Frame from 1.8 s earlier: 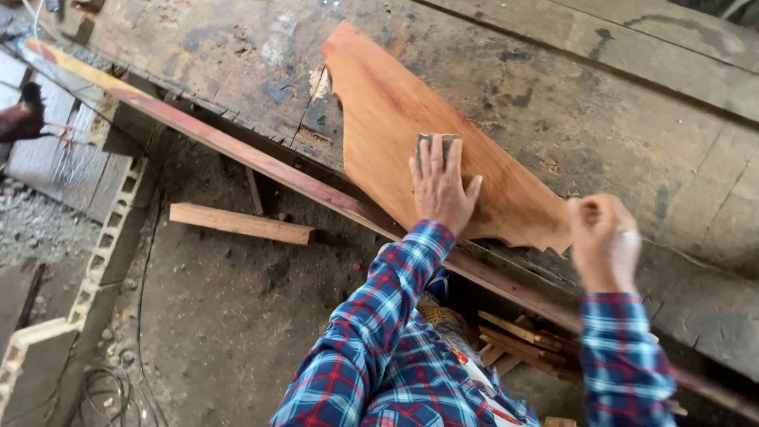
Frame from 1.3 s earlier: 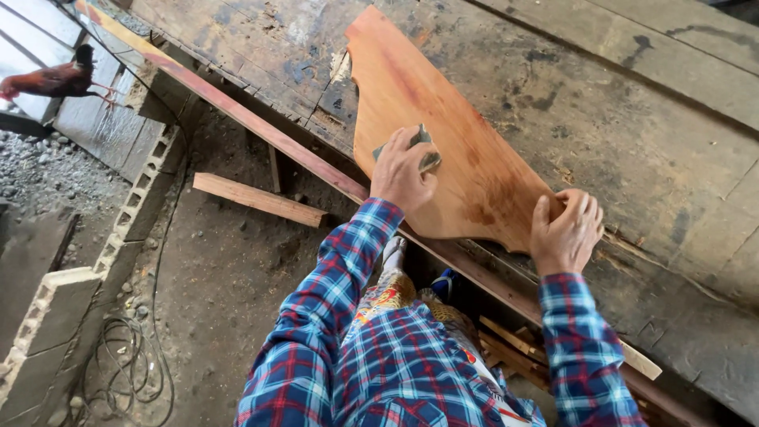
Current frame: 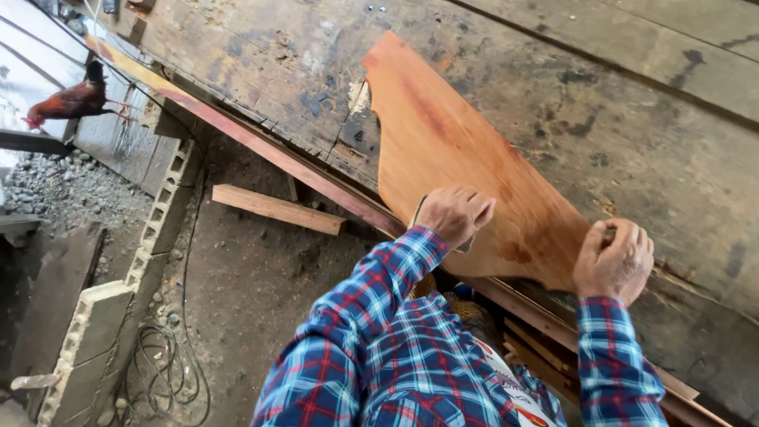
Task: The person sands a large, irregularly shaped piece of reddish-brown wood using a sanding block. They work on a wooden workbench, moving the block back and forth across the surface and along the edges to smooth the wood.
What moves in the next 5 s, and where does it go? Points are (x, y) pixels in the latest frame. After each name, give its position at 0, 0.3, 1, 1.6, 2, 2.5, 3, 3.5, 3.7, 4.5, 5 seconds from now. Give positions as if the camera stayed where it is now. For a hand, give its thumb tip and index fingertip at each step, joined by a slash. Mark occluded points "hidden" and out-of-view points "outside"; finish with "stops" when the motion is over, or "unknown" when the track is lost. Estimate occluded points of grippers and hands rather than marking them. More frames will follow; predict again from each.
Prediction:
shaped reddish-brown wooden board: (460, 176) (461, 182) (452, 176) (458, 164) (445, 155) (445, 156) (455, 159) (459, 159) (446, 144) (452, 165) (445, 153)
dark sanding block: (442, 223) (393, 127) (411, 213) (388, 97) (406, 194) (394, 116) (417, 115) (416, 73) (442, 208) (427, 51) (426, 217)
left hand: (486, 196)/(476, 210) (419, 85)/(413, 83) (438, 169)/(438, 157) (402, 59)/(406, 40) (430, 152)/(430, 149) (407, 79)/(415, 65) (439, 85)/(442, 68) (434, 29)/(437, 19) (458, 174)/(462, 160) (454, 4)/outside (448, 179)/(448, 169)
right hand: (602, 226)/(605, 229) (584, 227)/(597, 224) (470, 299)/(534, 258) (467, 283)/(520, 240) (467, 285)/(522, 241) (445, 273)/(506, 235) (468, 278)/(508, 240) (484, 266)/(509, 238) (500, 264)/(510, 242) (511, 270)/(517, 254) (516, 267)/(517, 241)

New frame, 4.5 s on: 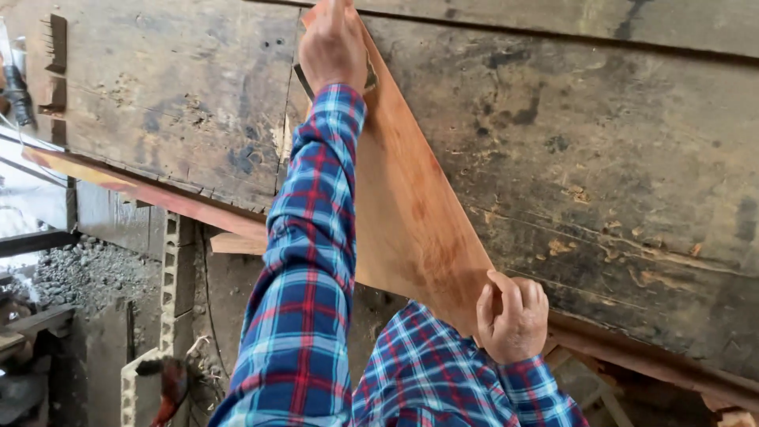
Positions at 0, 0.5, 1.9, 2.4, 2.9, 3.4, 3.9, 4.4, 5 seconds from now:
shaped reddish-brown wooden board: (397, 190) (381, 184) (384, 177) (405, 175) (403, 181) (384, 151) (399, 75) (378, 102) (415, 162)
dark sanding block: (332, 78) (383, 247) (381, 272) (325, 72) (332, 105) (367, 245) (347, 161) (353, 168) (387, 273)
left hand: (350, 15)/outside (399, 203)/(396, 193) (399, 222)/(396, 220) (328, 15)/(330, 1) (334, 54)/(338, 45) (384, 201)/(383, 199) (364, 115)/(360, 102) (363, 117)/(362, 108) (407, 229)/(408, 215)
right hand: (489, 289)/(491, 270) (492, 286)/(486, 258) (485, 283)/(493, 253) (496, 286)/(505, 256) (490, 282)/(498, 251) (482, 266)/(492, 233) (455, 221)/(473, 190) (409, 252)/(436, 207) (479, 326)/(494, 272)

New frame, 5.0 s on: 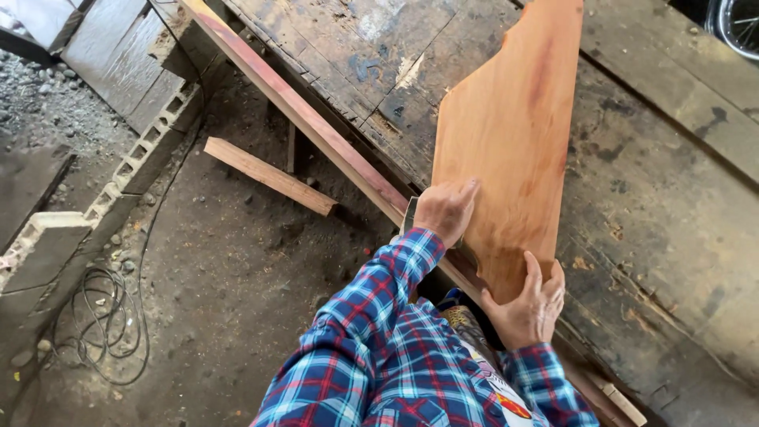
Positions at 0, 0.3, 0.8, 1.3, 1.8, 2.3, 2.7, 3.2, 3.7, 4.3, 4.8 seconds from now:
shaped reddish-brown wooden board: (510, 142) (520, 135) (516, 146) (512, 140) (519, 143) (517, 145) (519, 159) (518, 149) (511, 141) (485, 167) (498, 147)
dark sanding block: (432, 221) (454, 139) (447, 155) (468, 65) (438, 199) (473, 84) (451, 142) (448, 122) (458, 77) (431, 195) (444, 131)
left hand: (467, 194)/(480, 181) (493, 114)/(498, 106) (479, 117)/(481, 106) (500, 36)/(503, 34) (472, 164)/(474, 158) (509, 51)/(514, 39) (485, 103)/(491, 90) (481, 89)/(483, 86) (492, 42)/(498, 38) (465, 158)/(462, 165) (478, 98)/(477, 86)
right hand: (485, 295)/(528, 253) (478, 282)/(530, 239) (478, 280)/(533, 242) (478, 277)/(533, 239) (488, 278)/(539, 241) (485, 273)/(538, 237) (485, 281)/(537, 245) (488, 286)/(536, 249) (483, 277)/(533, 243) (479, 315)/(516, 275) (482, 294)/(519, 250)

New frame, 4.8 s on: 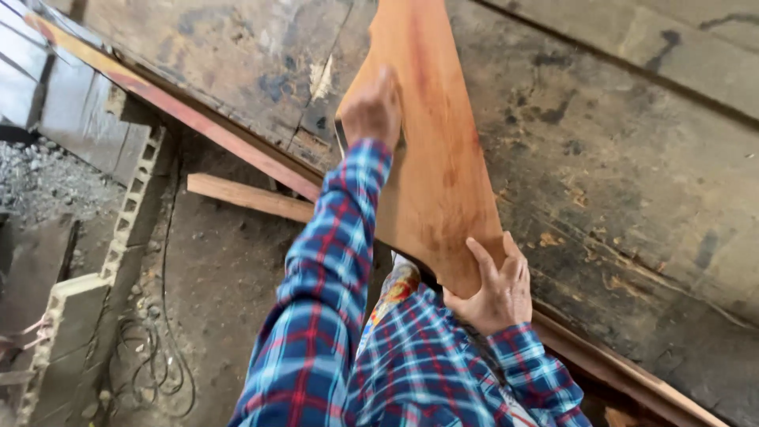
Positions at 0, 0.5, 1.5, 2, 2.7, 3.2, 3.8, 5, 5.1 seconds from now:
dark sanding block: (368, 133) (402, 229) (381, 186) (369, 120) (371, 124) (398, 226) (362, 76) (360, 104) (360, 106)
left hand: (393, 89)/(387, 77) (425, 181)/(422, 186) (402, 133)/(401, 125) (391, 77)/(390, 64) (387, 77)/(391, 71) (416, 182)/(419, 175) (372, 24)/(378, 16) unknown

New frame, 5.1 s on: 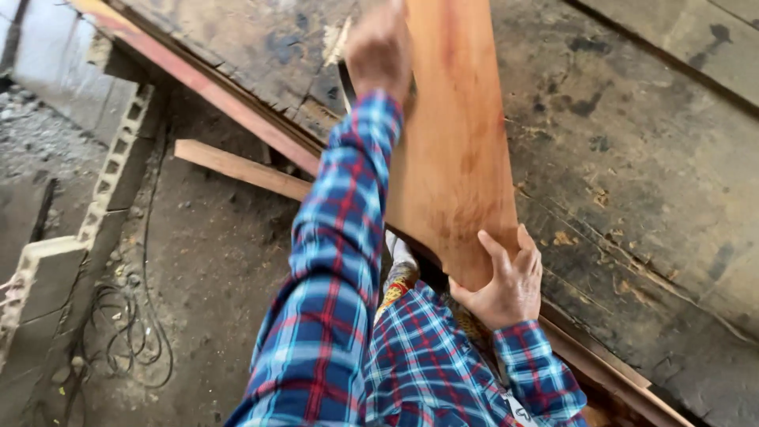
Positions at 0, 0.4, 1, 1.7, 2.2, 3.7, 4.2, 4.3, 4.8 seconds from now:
shaped reddish-brown wooden board: (448, 125) (441, 116) (441, 121) (448, 111) (444, 122) (451, 126) (443, 112) (445, 108) (453, 121)
dark sanding block: (375, 78) (385, 166) (375, 17) (401, 123) hidden outside (417, 211) (417, 196) outside
left hand: (387, 32)/(393, 29) (414, 113)/(415, 105) outside (425, 75)/(428, 68) unknown

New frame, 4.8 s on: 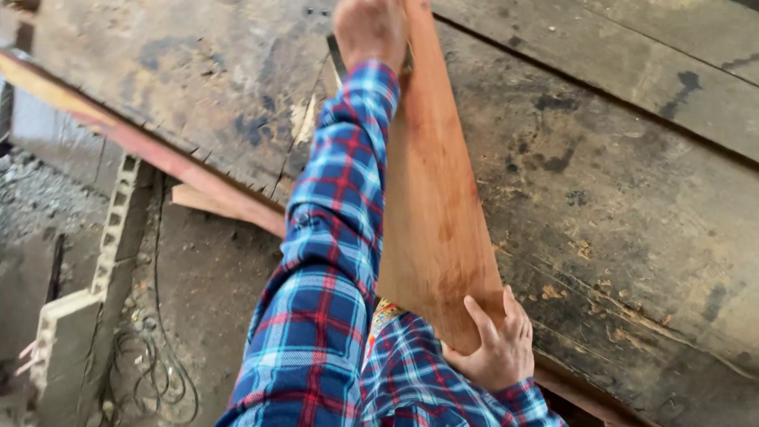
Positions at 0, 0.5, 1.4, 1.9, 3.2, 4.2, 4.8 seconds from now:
shaped reddish-brown wooden board: (427, 178) (426, 191) (438, 158) (434, 155) (416, 223) (415, 229) (419, 221)
dark sanding block: (366, 53) (374, 103) (404, 128) (395, 115) (334, 136) (368, 243) (343, 142)
left hand: (386, 4)/(388, 14) (416, 56)/(413, 66) (427, 84)/(438, 54) (411, 77)/(421, 66) (350, 96)/(355, 104) (386, 194)/(386, 186) (361, 90)/(359, 77)
right hand: (445, 344)/(469, 300) (444, 340)/(467, 300) (443, 315)/(469, 278) (441, 309)/(467, 276) (471, 369)/(485, 327) (473, 371)/(491, 330) (466, 368)/(488, 320)

